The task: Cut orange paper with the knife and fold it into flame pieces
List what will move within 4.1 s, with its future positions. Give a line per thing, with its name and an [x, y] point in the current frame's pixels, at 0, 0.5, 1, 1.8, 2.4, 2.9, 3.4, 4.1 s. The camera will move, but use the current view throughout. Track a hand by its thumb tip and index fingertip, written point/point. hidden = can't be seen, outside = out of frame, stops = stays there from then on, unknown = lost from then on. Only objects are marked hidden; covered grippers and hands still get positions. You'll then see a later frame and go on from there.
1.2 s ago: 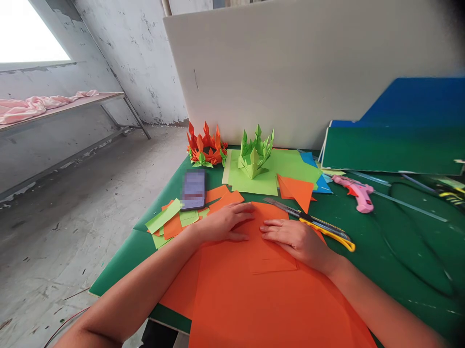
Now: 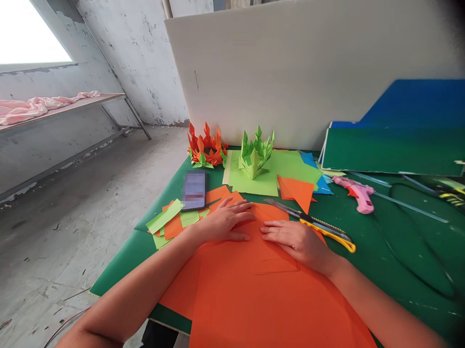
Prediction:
orange paper folded into a triangle: [256, 229] [256, 229] [258, 229] [259, 229] [264, 227] stops
left hand: [251, 241]/[258, 221] [251, 241]/[257, 224] [255, 238]/[258, 220] [260, 236]/[261, 211] [260, 238]/[261, 211] [259, 238]/[263, 214] [259, 240]/[267, 213] [263, 228]/[265, 229]
right hand: [276, 238]/[262, 239] [276, 239]/[261, 240] [274, 240]/[260, 239] [267, 230]/[260, 226] [288, 228]/[298, 242] [277, 224]/[272, 222] [270, 227]/[268, 216] [271, 228]/[268, 235]

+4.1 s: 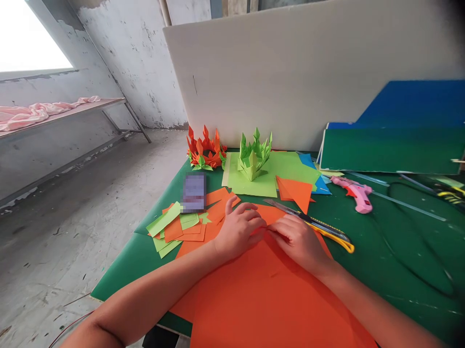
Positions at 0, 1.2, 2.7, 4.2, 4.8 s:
orange paper folded into a triangle: [265, 226] [266, 207] [262, 224] [262, 221] [263, 220]
left hand: [262, 229]/[265, 230] [240, 199]/[242, 203] [257, 231]/[261, 227] [254, 227]/[263, 230] [254, 225]/[263, 229]
right hand: [271, 229]/[268, 236] [295, 211]/[291, 207] [275, 235]/[271, 239] [273, 224]/[269, 224] [283, 235]/[269, 235]

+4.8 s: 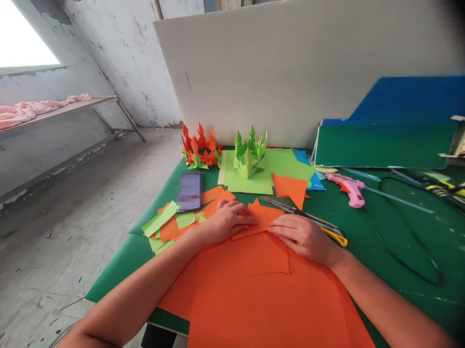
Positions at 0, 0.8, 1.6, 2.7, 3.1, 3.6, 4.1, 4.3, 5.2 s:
right hand: [279, 232]/[265, 232] [278, 234]/[263, 232] [280, 232]/[267, 232] [275, 237]/[263, 235] [270, 241]/[258, 236] [261, 243]/[249, 236] [258, 246]/[247, 238] [253, 251]/[242, 238] [247, 252]/[235, 241]

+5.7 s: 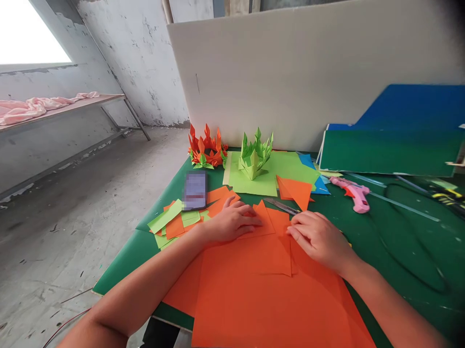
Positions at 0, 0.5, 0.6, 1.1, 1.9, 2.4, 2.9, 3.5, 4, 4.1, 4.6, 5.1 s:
yellow utility knife: [293, 211] [307, 217] [307, 218] [305, 230] [305, 234] [301, 235] [290, 237] [280, 238] [283, 242] [289, 234] [306, 219] [313, 219]
orange paper folded into a triangle: [263, 218] [263, 218] [263, 217] [263, 218] [264, 219] [264, 219] [264, 218] [263, 219] [263, 220] [264, 218] [263, 218] [273, 219]
narrow orange paper strip: hidden hidden hidden hidden hidden hidden hidden hidden [253, 233] [247, 238] [262, 236] [265, 227]
left hand: [254, 229]/[262, 227] [258, 239]/[260, 223] [258, 239]/[259, 225] [259, 237]/[262, 229] [254, 224]/[265, 226] [254, 224]/[264, 226] [252, 223]/[262, 229] [251, 224]/[262, 231] [250, 222]/[263, 229] [252, 225]/[264, 228] [255, 237]/[270, 223] [257, 222]/[266, 219]
right hand: [291, 226]/[294, 238] [308, 221]/[302, 211] [307, 223]/[298, 211] [299, 232]/[284, 223] [307, 235]/[289, 231] [299, 236]/[280, 232] [289, 238]/[272, 234] [280, 239]/[262, 236] [288, 243]/[270, 239] [296, 235]/[279, 227] [295, 222]/[284, 207] [290, 231]/[280, 227]

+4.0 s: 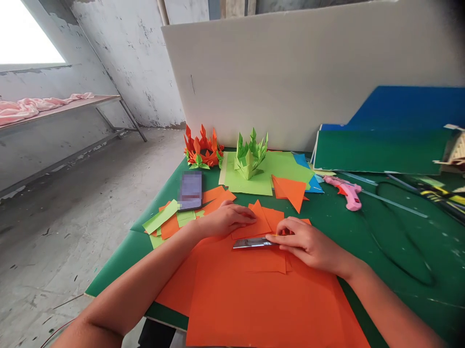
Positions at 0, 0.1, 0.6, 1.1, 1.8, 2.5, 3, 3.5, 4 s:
yellow utility knife: [278, 240] [283, 232] [300, 217] [306, 217] stops
orange paper folded into a triangle: [258, 218] [258, 217] [258, 216] [267, 217] [299, 192] [295, 193] stops
small orange paper sheet: [264, 251] [264, 251] [264, 251] [264, 251] [264, 251] [267, 238] stops
narrow orange paper strip: [248, 232] [242, 237] [257, 234] [259, 225] [227, 198] [225, 203] stops
left hand: [245, 222]/[258, 228] [247, 224]/[259, 227] [250, 235]/[265, 221] [251, 221]/[260, 217] [225, 201]/[229, 198] [255, 243]/[259, 229] [256, 244]/[258, 229] [256, 245]/[253, 235] [253, 257]/[258, 242]
right hand: [282, 241]/[265, 237] [290, 233]/[273, 225] [290, 221]/[279, 206] [284, 229]/[274, 225] [308, 206]/[308, 195] [281, 227]/[283, 230] [278, 231]/[279, 215] [279, 226]/[276, 216] [279, 226]/[274, 220]

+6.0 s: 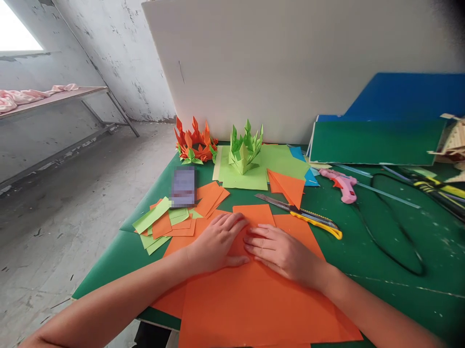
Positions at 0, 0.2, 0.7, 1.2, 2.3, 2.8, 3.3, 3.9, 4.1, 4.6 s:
small orange paper sheet: [246, 242] [246, 241] [245, 241] [245, 241] [245, 240] [245, 241] [246, 241] [246, 239] [248, 239] [256, 239]
right hand: [258, 256]/[242, 248] [258, 256]/[243, 250] [259, 257]/[244, 251] [259, 258]/[243, 251] [258, 258]/[243, 250] [258, 258]/[243, 252] [258, 258]/[242, 252] [258, 254]/[248, 246] [253, 257]/[253, 241] [271, 236]/[281, 251]

